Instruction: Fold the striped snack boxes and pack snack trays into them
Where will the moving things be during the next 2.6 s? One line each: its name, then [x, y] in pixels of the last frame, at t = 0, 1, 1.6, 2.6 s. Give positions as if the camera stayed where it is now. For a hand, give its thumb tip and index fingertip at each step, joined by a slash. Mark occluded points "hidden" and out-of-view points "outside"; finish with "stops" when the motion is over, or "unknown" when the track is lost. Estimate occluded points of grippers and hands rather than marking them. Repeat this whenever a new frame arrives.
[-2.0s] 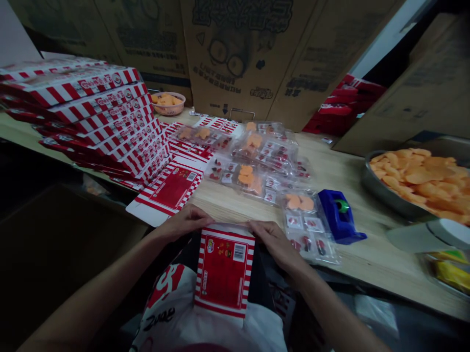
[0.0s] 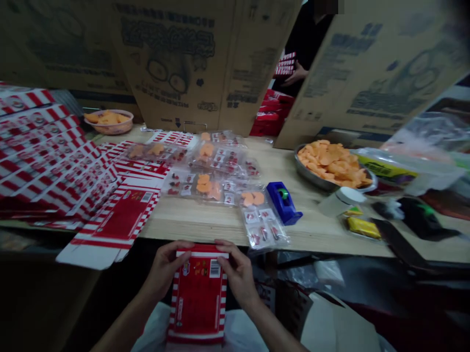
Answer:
red and white striped snack box: [199, 295] [206, 280] [208, 287] [204, 297]
left hand: [192, 250]/[192, 246] [200, 251]/[198, 244] [201, 251]/[200, 247] [199, 260]/[199, 256]
right hand: [219, 256]/[215, 251] [299, 207]/[299, 211] [300, 222]/[303, 228] [209, 264]/[207, 251]

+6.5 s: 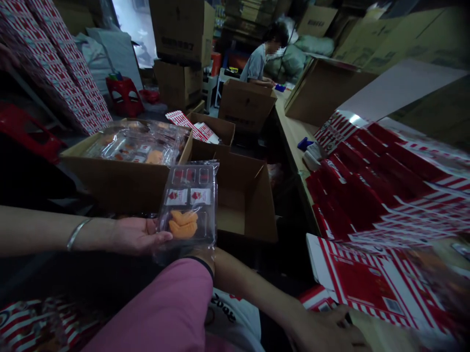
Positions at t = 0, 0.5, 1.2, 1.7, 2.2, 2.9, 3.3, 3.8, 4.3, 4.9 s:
left hand: [170, 259]/[157, 227] [168, 252]/[194, 239] outside outside outside outside outside outside outside outside

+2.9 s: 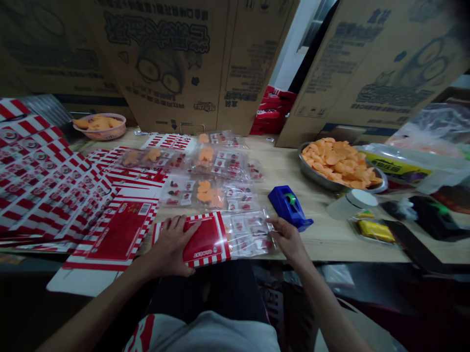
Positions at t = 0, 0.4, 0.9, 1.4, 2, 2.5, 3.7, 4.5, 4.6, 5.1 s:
red and white striped snack box: [193, 240] [203, 244] [201, 242] [201, 246] [211, 310] [209, 325] [206, 325] [209, 323] stops
clear wrapped snack tray: [248, 234] [242, 240] [238, 238] [225, 241] [210, 246] hidden hidden hidden hidden hidden
left hand: [190, 270]/[199, 223] [201, 272]/[209, 226] [200, 271]/[207, 225] [199, 273]/[207, 226] [200, 282]/[185, 245] [202, 275]/[195, 267] [196, 274]/[199, 272] [198, 264]/[204, 264] [198, 265]/[203, 266] [201, 258]/[200, 269]
right hand: [272, 232]/[268, 222] [248, 234]/[245, 226] [242, 232]/[240, 223] [239, 228]/[234, 222] [231, 263]/[235, 247] [228, 263]/[229, 265] [226, 262]/[224, 266] [220, 264]/[218, 261] [221, 261]/[220, 261] [223, 258]/[227, 263]

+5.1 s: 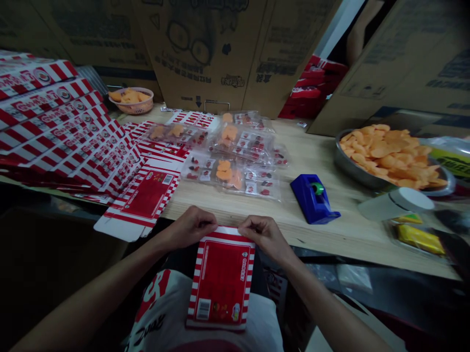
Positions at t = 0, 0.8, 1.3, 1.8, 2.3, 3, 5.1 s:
red and white striped snack box: [222, 278] [223, 280] [222, 275] [225, 272] [225, 273] [227, 286] [221, 235]
left hand: [217, 226]/[215, 236] [217, 235]/[227, 230] [219, 233]/[223, 229] [227, 234]/[225, 241] [231, 234]/[229, 238] [235, 237]/[233, 239] unknown
right hand: [238, 230]/[241, 236] [242, 235]/[241, 235] [243, 238]/[244, 235] [344, 210]/[341, 213] [330, 206]/[334, 210] [324, 222]/[329, 228] [237, 216]/[231, 216]

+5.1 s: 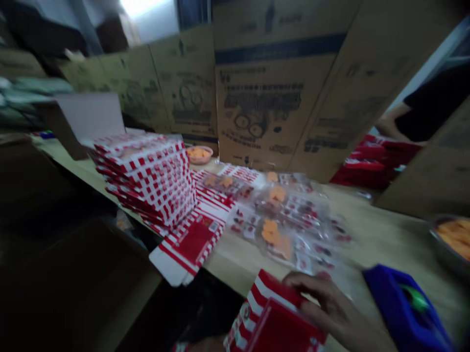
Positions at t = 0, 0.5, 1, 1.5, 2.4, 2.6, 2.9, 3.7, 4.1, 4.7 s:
red and white striped snack box: [273, 318] [133, 100] [142, 135] [142, 139] stops
red and white striped snack box: [192, 243] [192, 243] [192, 243] [194, 241] [243, 292] [256, 308] [263, 317] outside outside outside

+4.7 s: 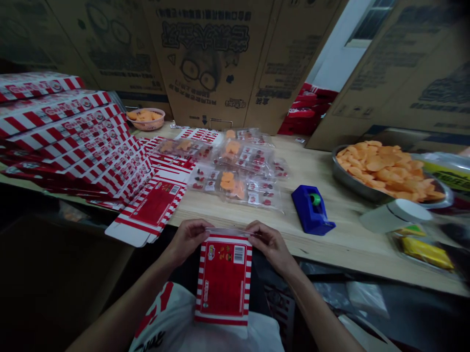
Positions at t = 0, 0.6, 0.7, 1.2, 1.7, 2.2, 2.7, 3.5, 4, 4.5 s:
red and white striped snack box: [224, 278] [230, 277] [229, 276] [224, 279] [227, 279] [230, 280] [231, 281] [214, 263] [212, 273] [203, 283]
left hand: [214, 236]/[214, 232] [221, 236]/[221, 220] [219, 235]/[219, 221] [214, 240]/[218, 236] [215, 236]/[217, 239] [218, 244]/[224, 235] [218, 247]/[217, 242] [233, 221]/[231, 217] [241, 227]/[238, 226] [240, 242]/[239, 239]
right hand: [248, 237]/[248, 238] [243, 231]/[245, 234] [242, 231]/[242, 237] [239, 243]/[228, 234] [240, 239]/[240, 240] [248, 245]/[245, 239] [301, 229]/[298, 225] [338, 226]/[336, 231] [302, 236]/[304, 243] [238, 252]/[247, 253]

